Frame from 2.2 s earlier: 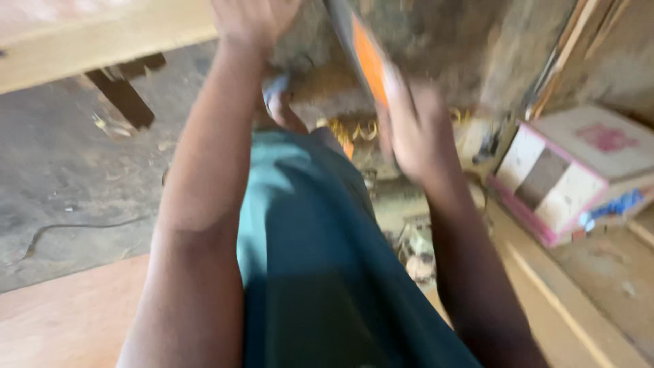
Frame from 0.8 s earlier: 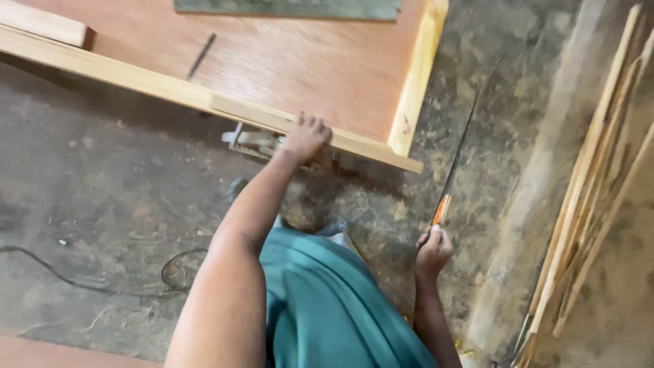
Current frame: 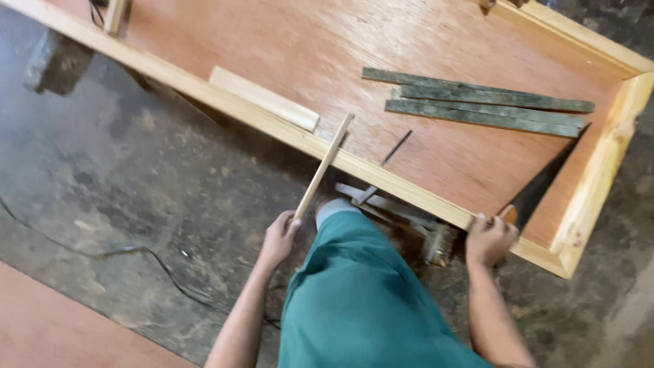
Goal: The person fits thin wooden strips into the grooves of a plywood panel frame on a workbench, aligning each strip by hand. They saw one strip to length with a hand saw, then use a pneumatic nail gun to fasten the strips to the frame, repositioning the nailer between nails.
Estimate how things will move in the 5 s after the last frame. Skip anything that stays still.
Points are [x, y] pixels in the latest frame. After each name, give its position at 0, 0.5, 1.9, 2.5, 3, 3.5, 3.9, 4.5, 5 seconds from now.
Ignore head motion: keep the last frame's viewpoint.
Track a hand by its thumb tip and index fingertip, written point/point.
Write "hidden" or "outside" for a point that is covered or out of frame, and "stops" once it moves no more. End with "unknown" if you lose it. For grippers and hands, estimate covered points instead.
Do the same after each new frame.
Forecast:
hand saw with orange handle: [536, 189] [517, 200] stops
thin pale wooden strip: [323, 169] [356, 64] [355, 54] [349, 81] [348, 81] [350, 83] [354, 46] stops
short flat wooden block: [264, 99] [264, 99] [278, 126] [270, 125] [271, 124] [271, 124] [272, 126] [272, 93] [272, 93]
grey weathered wooden strip: [485, 106] [485, 106] [485, 106] [485, 106] [485, 106] [485, 106] [485, 106] [464, 91] [271, 1]
left hand: [299, 220]/[296, 213] [360, 85]/[353, 83] [237, 124]/[251, 100] [229, 122]/[233, 100] [230, 119]/[233, 99] [230, 118]/[234, 99] [231, 116]/[235, 98] [272, 96]/[272, 65] [280, 69]/[268, 35]
right hand: [471, 213]/[479, 218] [331, 110]/[341, 97] [330, 130]/[347, 116] [318, 165]/[327, 142] [320, 167]/[328, 140] [322, 166]/[327, 145] [370, 114]/[374, 118] [399, 114]/[398, 121] [259, 101]/[265, 104]

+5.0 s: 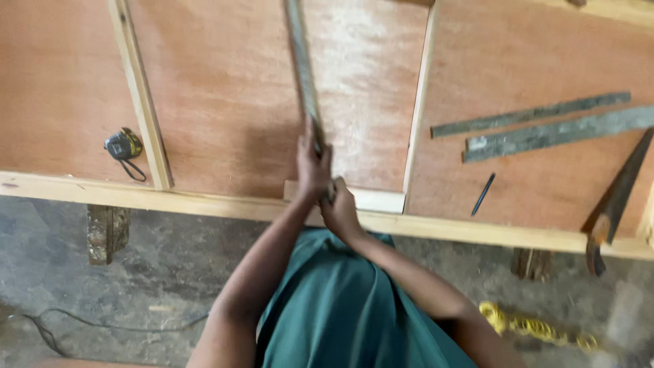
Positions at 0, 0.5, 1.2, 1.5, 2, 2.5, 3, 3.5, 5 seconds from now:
thin pale wooden strip: [420, 102] [420, 102] [420, 102] [416, 149] [411, 165] [409, 164] [408, 164] [412, 157] [412, 158]
grey weathered wooden strip: [305, 82] [279, 97] [289, 123] [292, 108] [285, 139] [281, 141] [278, 136] [282, 130] [282, 125]
left hand: [331, 147]/[308, 116] [284, 124]/[277, 94] [296, 135]/[284, 104] [296, 198]/[302, 174] [287, 209]/[287, 182] [280, 202]/[283, 179] [279, 199]/[286, 176] [282, 183]/[271, 151] [284, 155]/[274, 125]
right hand: [324, 191]/[330, 191] [328, 191]/[331, 185] [349, 216]/[357, 207] [399, 206]/[406, 185] [404, 219]/[401, 194] [400, 214]/[398, 191] [399, 214]/[396, 189] [400, 208]/[409, 183] [400, 182]/[414, 169]

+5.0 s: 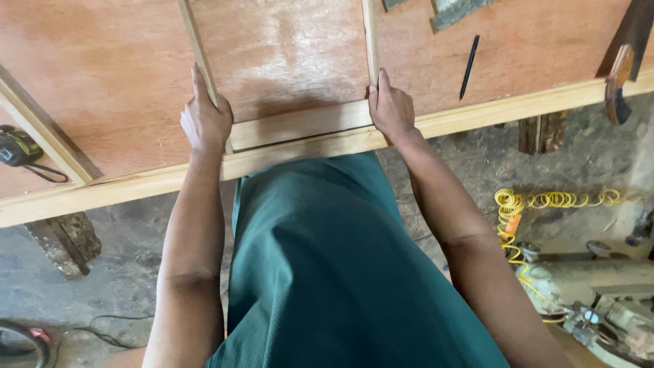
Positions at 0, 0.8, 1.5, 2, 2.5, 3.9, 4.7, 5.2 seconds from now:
thin pale wooden strip: [371, 43] [374, 58] [375, 64] [375, 62] [377, 64] stops
grey weathered wooden strip: [199, 56] [209, 80] [210, 82] [211, 84] [213, 87] [212, 85] [214, 87] [216, 91]
left hand: [220, 95]/[190, 60] [238, 153]/[230, 121] stops
right hand: [367, 82]/[380, 60] [374, 124]/[370, 95] stops

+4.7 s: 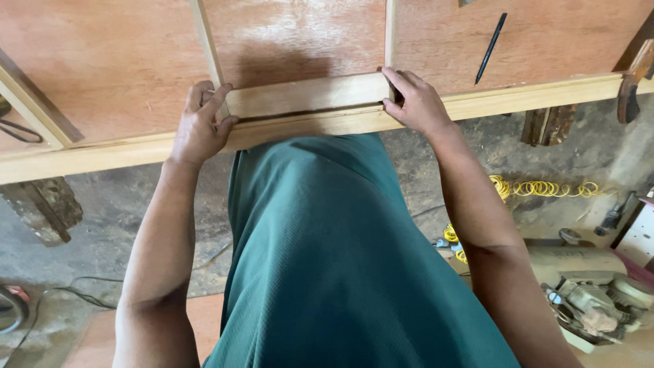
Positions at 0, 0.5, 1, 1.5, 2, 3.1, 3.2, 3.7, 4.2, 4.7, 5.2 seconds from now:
thin pale wooden strip: [390, 35] [390, 39] [390, 38] [389, 27] outside outside stops
short flat wooden block: [308, 95] [306, 97] [310, 96] [295, 99] [317, 94] [515, 234] stops
grey weathered wooden strip: [207, 43] [209, 51] [211, 46] [180, 40] outside hidden hidden hidden hidden hidden hidden
left hand: [235, 121]/[230, 87] [235, 121]/[228, 87] [236, 121]/[230, 87] [229, 117]/[220, 75] [225, 108]/[219, 66] [325, 110]/[322, 81] [390, 141]/[406, 117] [523, 202]/[540, 202] [628, 223]/[631, 225] outside outside
right hand: [385, 100]/[383, 67] [385, 100]/[384, 66] [385, 100]/[386, 67] [387, 99]/[388, 63] [393, 90]/[402, 59] [400, 185]/[399, 179] [410, 205]/[412, 198] [461, 247]/[458, 242] [538, 239]/[531, 237] outside outside

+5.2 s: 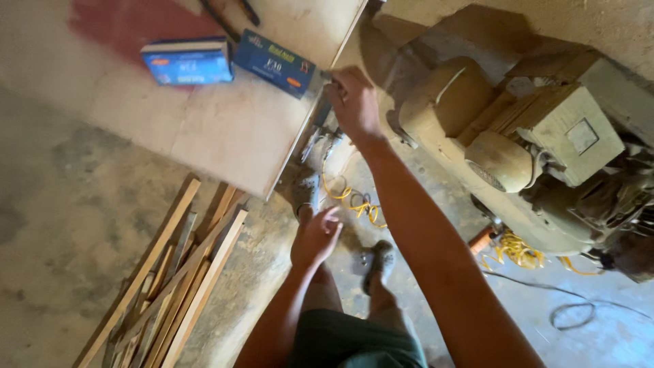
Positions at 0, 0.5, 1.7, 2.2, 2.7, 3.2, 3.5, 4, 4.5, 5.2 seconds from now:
pneumatic nail gun: [318, 138] [318, 138] [358, 173] outside outside outside outside outside outside outside
strip of brad nails: [325, 78] [331, 85] [346, 217] outside outside outside outside outside outside hidden
yellow coiled air hose: [358, 201] [358, 201] [358, 201] [436, 315] [434, 362] outside outside outside outside outside
left hand: [345, 217]/[341, 196] [349, 191]/[346, 173] [346, 217]/[345, 215] outside outside outside outside outside outside outside
right hand: [321, 74]/[320, 55] [344, 92]/[345, 85] [359, 171]/[366, 167] outside outside outside outside outside outside outside

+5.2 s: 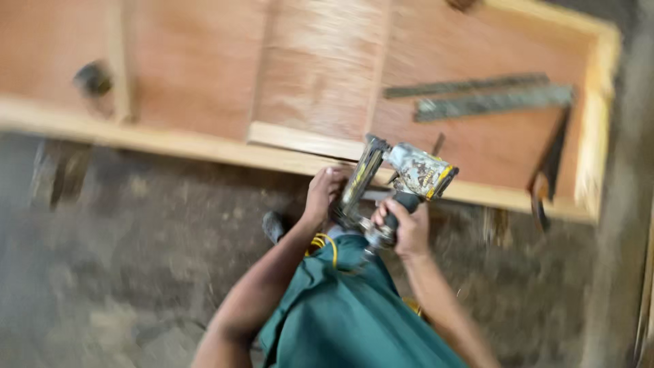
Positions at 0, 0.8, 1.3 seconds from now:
thin pale wooden strip: [380, 66] [380, 66] [374, 149]
pneumatic nail gun: [396, 189] [418, 202] [411, 188]
yellow coiled air hose: [323, 246] [428, 266] [436, 255]
left hand: [328, 172]/[339, 175] [367, 147]/[362, 123] [375, 158]/[369, 134]
right hand: [389, 203]/[389, 203] [424, 211]/[414, 210] [415, 202]/[403, 198]

